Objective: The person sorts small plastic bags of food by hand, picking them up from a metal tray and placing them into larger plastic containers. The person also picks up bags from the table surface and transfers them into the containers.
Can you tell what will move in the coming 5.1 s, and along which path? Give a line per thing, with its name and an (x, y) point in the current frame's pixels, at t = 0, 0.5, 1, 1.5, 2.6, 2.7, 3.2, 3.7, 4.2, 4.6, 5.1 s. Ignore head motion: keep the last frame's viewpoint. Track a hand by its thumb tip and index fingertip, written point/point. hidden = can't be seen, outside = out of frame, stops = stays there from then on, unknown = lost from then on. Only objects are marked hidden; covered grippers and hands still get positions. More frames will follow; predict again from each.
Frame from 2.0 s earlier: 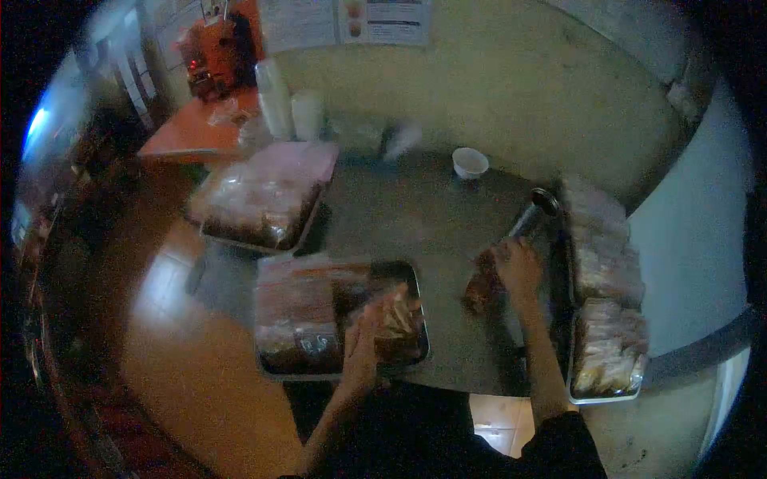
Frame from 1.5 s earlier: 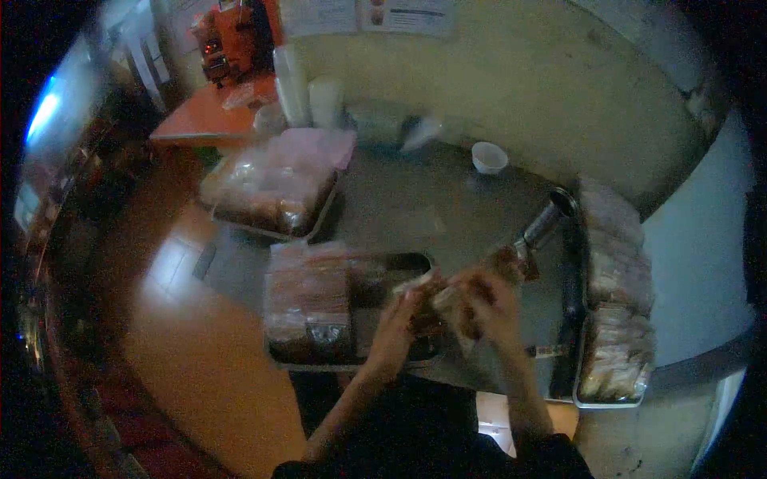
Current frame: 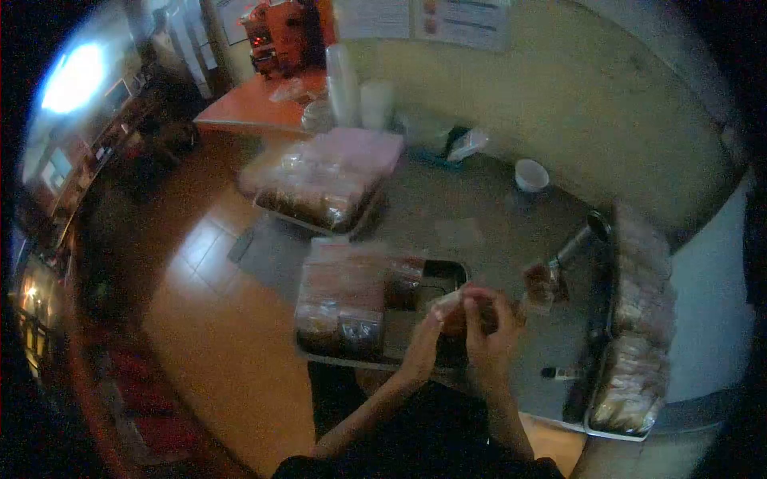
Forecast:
bunch of small brown food bags: (453, 321) (444, 311) (439, 302) (447, 329) (430, 305) (434, 307) (441, 336) (446, 335) (445, 325) (445, 331) (455, 325)
small bag of brown food: hidden hidden hidden (545, 282) (520, 299) (513, 315) hidden hidden hidden hidden hidden
small bag of brown food: hidden hidden hidden hidden hidden hidden (524, 288) (524, 288) (537, 281) (540, 277) (478, 325)
left hand: (440, 307)/(464, 302) (431, 305)/(446, 297) (428, 299)/(446, 291) (431, 311)/(458, 310) (417, 303)/(430, 303) (422, 303)/(435, 304) (427, 324)/(448, 319) (439, 326)/(455, 322) (427, 316)/(444, 312) (427, 321)/(447, 318) (438, 315)/(456, 304)
right hand: (471, 300)/(474, 294) (486, 303)/(496, 295) (505, 311)/(502, 305) (467, 307)/(466, 300) (523, 306)/(531, 290) (503, 319)/(506, 300) (447, 325)/(443, 322) (448, 321)/(449, 314) (539, 279)/(552, 265) (550, 272)/(561, 268) (475, 314)/(479, 310)

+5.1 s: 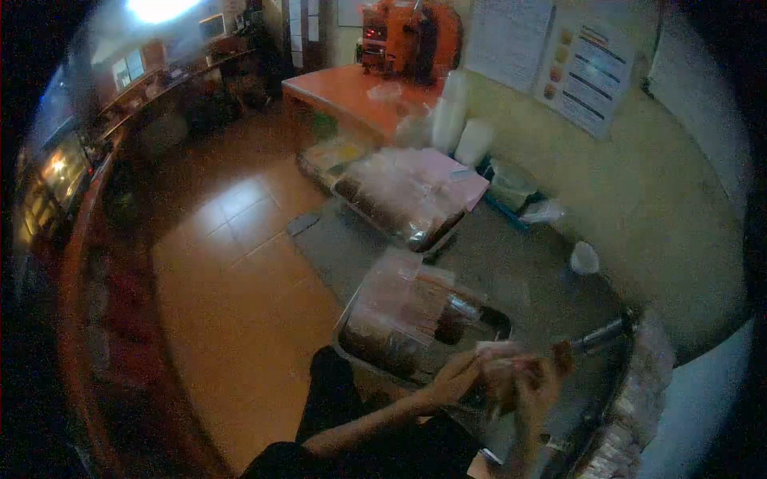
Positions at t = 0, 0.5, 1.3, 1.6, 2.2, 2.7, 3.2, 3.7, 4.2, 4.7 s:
bunch of small brown food bags: (496, 370) (489, 374) (497, 374) (502, 394) (504, 369) (452, 350) (453, 339) (453, 334) (465, 326) (451, 333)
left hand: (487, 357)/(502, 352) (485, 358)/(502, 351) (492, 369)/(515, 357) (485, 401)/(514, 387) (472, 412)/(469, 392) (450, 406)/(448, 394) (461, 380)/(451, 353) (461, 382)/(449, 353) (471, 360)/(465, 327) (454, 346)/(456, 325)
right hand: (519, 366)/(522, 364) (507, 354)/(513, 356) (514, 346)/(517, 338) (499, 392)/(506, 379) (526, 357)/(528, 356) (457, 336)/(460, 336) (462, 328)/(467, 320) (467, 314)/(472, 313) (494, 313)/(498, 305) (562, 344)/(570, 338)

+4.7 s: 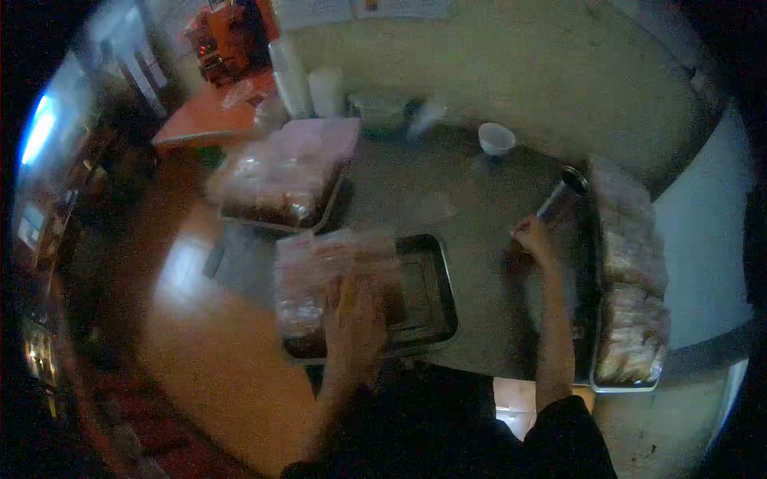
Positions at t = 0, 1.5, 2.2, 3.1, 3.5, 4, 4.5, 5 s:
partly filled metal tray of bags: (366, 296) (366, 296) (360, 291) (317, 301) (313, 286) (350, 276) stops
full metal tray of bags: (279, 184) (279, 184) (306, 193) (460, 214) (484, 247) (508, 256) (510, 248) (510, 248)
left hand: (381, 301)/(373, 279) (369, 292)/(360, 267) (274, 338)/(273, 333) (239, 347)/(239, 341) (237, 336)/(224, 327) (267, 317)/(254, 310) (261, 316)/(256, 308) (394, 327)/(383, 284)
right hand: (514, 233)/(521, 223) (361, 202)/(368, 196) (385, 198)/(381, 186) (532, 236)/(534, 224) (552, 267)/(556, 253) (575, 259)/(579, 247) (490, 285)/(491, 261) (495, 302)/(493, 288)

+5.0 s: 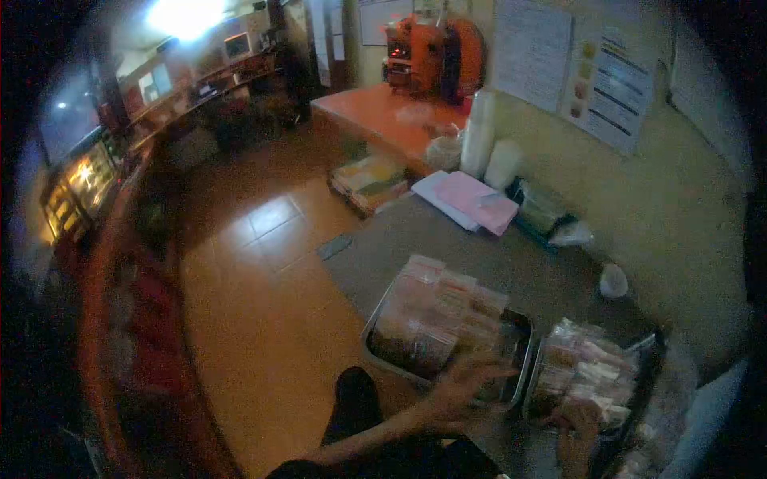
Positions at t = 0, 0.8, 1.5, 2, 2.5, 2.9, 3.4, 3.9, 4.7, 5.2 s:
bunch of small brown food bags: hidden (490, 385) (515, 376) (528, 383) (519, 398) (524, 396) (525, 411) (517, 438) (507, 414) (509, 411)
left hand: (488, 404)/(503, 368) (482, 369)/(498, 368) (516, 364)/(528, 364) (522, 366)/(535, 370) (520, 384)/(523, 385) (515, 392)/(524, 387) (519, 416)/(540, 404) (509, 445)/(539, 428) (502, 399)/(517, 391) (504, 408)/(517, 400)
right hand: (559, 420)/(563, 409) (558, 405)/(568, 393) (572, 386)/(577, 379) (552, 388)/(549, 382) (537, 385)/(540, 374) (539, 386)/(549, 375) (527, 415)/(526, 404) (522, 425)/(520, 420) (523, 401)/(523, 398) (519, 398)/(524, 392)

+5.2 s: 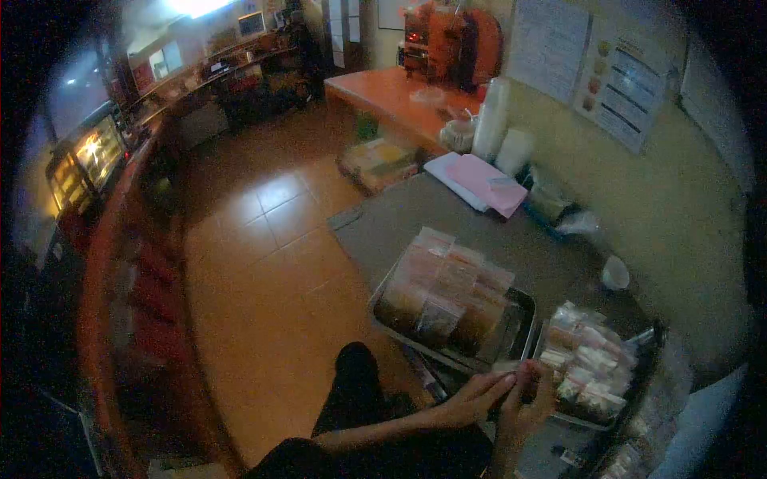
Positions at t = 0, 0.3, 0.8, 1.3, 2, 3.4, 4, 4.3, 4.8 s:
bunch of small brown food bags: (511, 383) (492, 368) (490, 363) (493, 354) (500, 349) (476, 358) (472, 339) (472, 333) (474, 331)
left hand: (506, 380)/(518, 374) (486, 373)/(492, 367) (495, 369)/(499, 357) (492, 340)/(510, 341) (502, 335)/(516, 336) (465, 359)/(467, 331) (472, 369)/(469, 355) (469, 374)/(473, 352) (471, 375)/(470, 358)
right hand: (522, 369)/(526, 364) (529, 371)/(538, 363) (554, 380)/(564, 369) (559, 383)/(565, 376) (553, 391)/(565, 380) (485, 360)/(488, 347) (480, 331)/(485, 327) (492, 331)/(502, 321) (552, 400)/(555, 393)

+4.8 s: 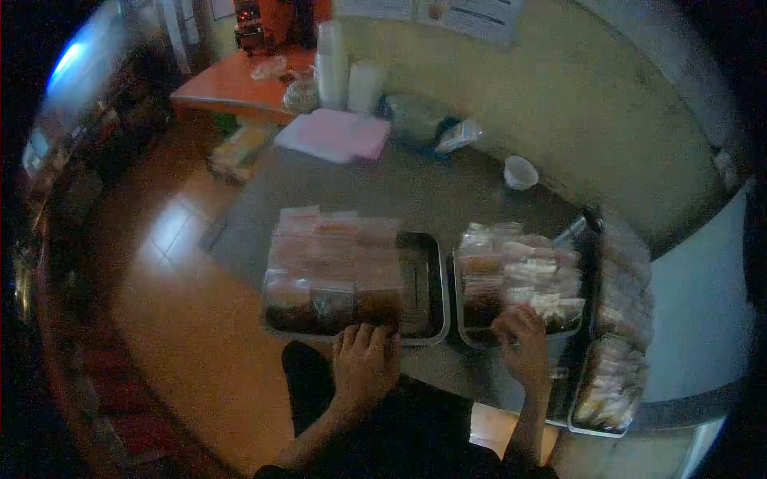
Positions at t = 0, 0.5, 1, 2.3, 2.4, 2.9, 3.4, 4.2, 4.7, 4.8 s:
bunch of small brown food bags: hidden (472, 328) (428, 317) (418, 321) (417, 318) (410, 308) (426, 324) (382, 328) (376, 308) (376, 307)
left hand: (396, 345)/(386, 328) (446, 330)/(462, 315) (421, 308)/(440, 294) (401, 313)/(421, 302) (400, 308)/(419, 301) (392, 302)/(414, 302) (413, 316)/(432, 310) (375, 352)/(358, 333) (398, 361)/(388, 344) (407, 363)/(398, 343)
right hand: (498, 334)/(499, 325) (490, 304)/(491, 289) (499, 312)/(499, 312) (498, 292)/(499, 280) (500, 292)/(500, 285) (505, 292)/(499, 291) (431, 314)/(433, 307) (392, 310)/(392, 300) (385, 300)/(390, 289) (383, 297)/(387, 288)

